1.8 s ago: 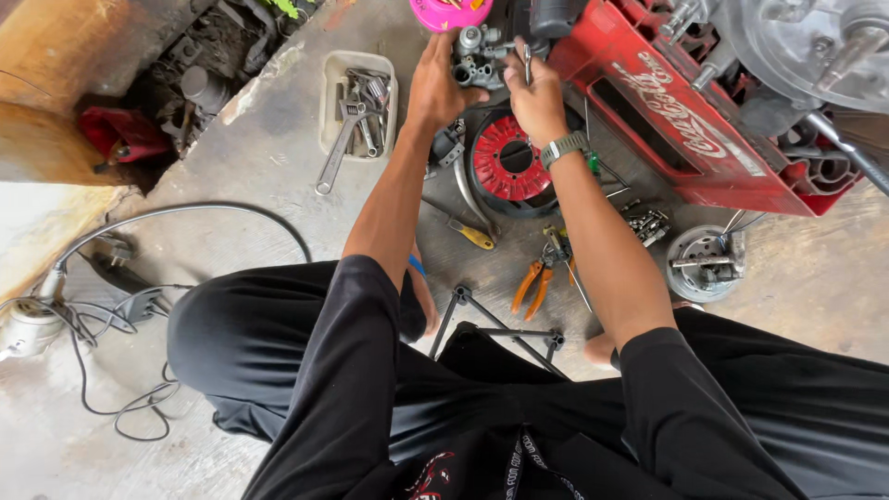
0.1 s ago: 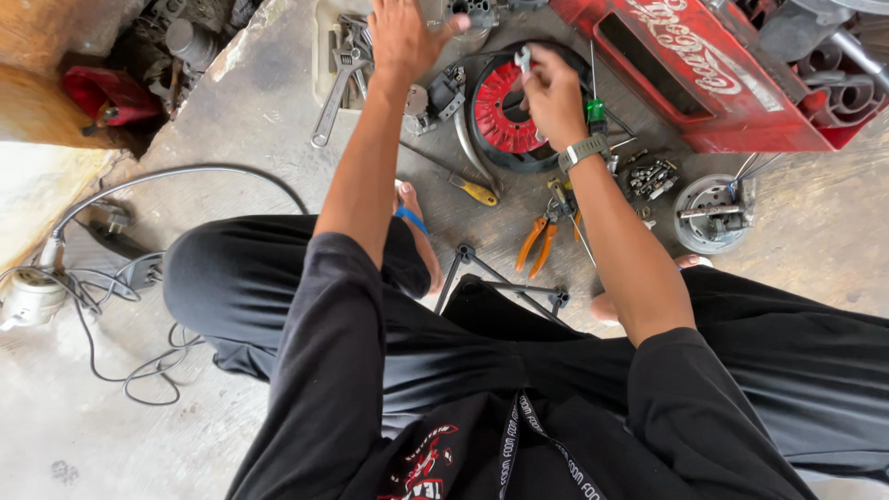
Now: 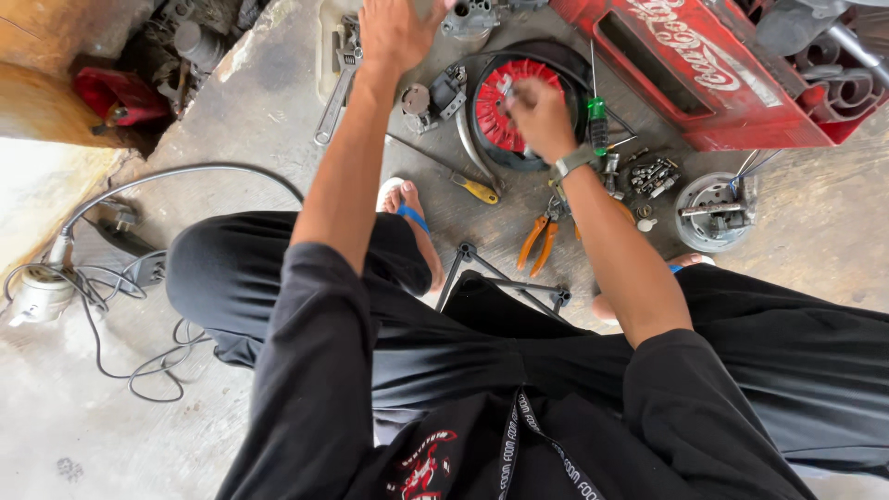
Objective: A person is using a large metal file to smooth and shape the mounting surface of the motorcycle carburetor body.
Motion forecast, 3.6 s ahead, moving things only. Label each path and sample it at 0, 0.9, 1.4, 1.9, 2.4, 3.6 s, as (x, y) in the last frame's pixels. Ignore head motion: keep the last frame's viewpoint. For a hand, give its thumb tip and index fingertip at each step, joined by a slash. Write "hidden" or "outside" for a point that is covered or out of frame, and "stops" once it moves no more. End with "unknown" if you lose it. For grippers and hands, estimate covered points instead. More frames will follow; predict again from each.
small silver open-end wrench: (508, 92) (448, 134) (373, 75) hidden hidden hidden
right hand: (506, 97)/(506, 87) (447, 142)/(450, 138) (367, 73)/(365, 74) (360, 104)/(356, 89) (634, 127)/(623, 107) (780, 126)/(763, 102)

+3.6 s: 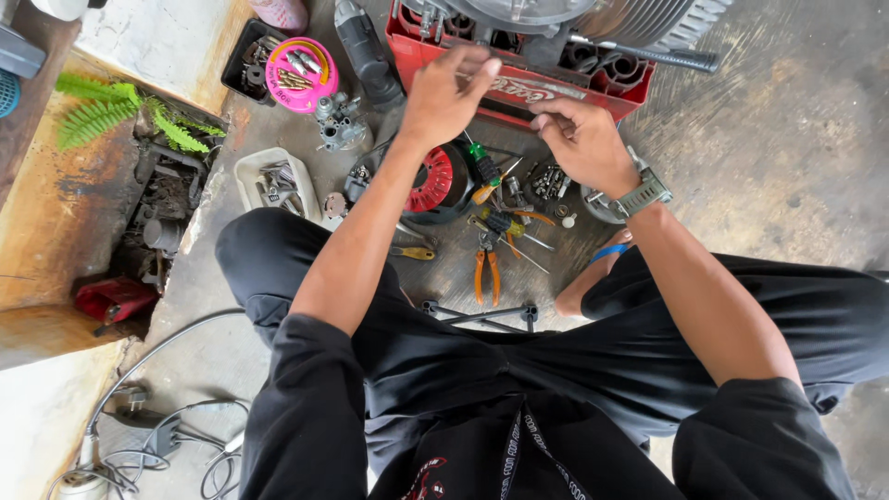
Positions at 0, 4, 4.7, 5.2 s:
grey strip of sandpaper: hidden hidden (293, 141) (264, 137)
left hand: (501, 72)/(494, 66) (173, 195)/(170, 199) (280, 132)/(280, 125) (242, 125)/(245, 146)
right hand: (547, 127)/(530, 117) (271, 216)/(269, 219) (305, 144)/(300, 137) (289, 157)/(288, 134)

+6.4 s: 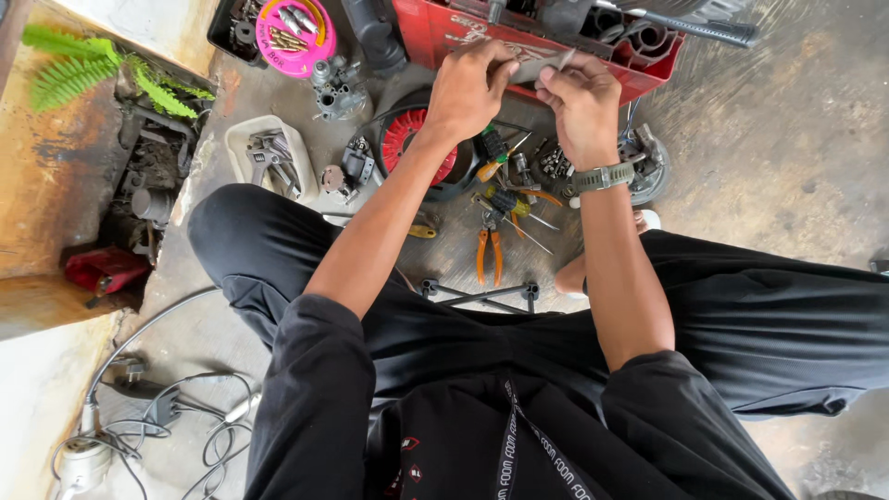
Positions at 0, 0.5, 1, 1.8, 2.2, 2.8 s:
grey strip of sandpaper: (538, 62) (547, 19) (524, 21) (194, 181) (153, 184) (165, 173)
left hand: (514, 71)/(514, 70) (521, 17)/(521, 15) (490, 18)/(485, 21) (181, 178)/(163, 182) (147, 183)/(132, 178) (143, 175)/(136, 181)
right hand: (546, 77)/(555, 70) (580, 31)/(582, 5) (557, 34)/(552, 17) (195, 173)/(212, 183) (166, 177)/(186, 193) (186, 174)/(205, 185)

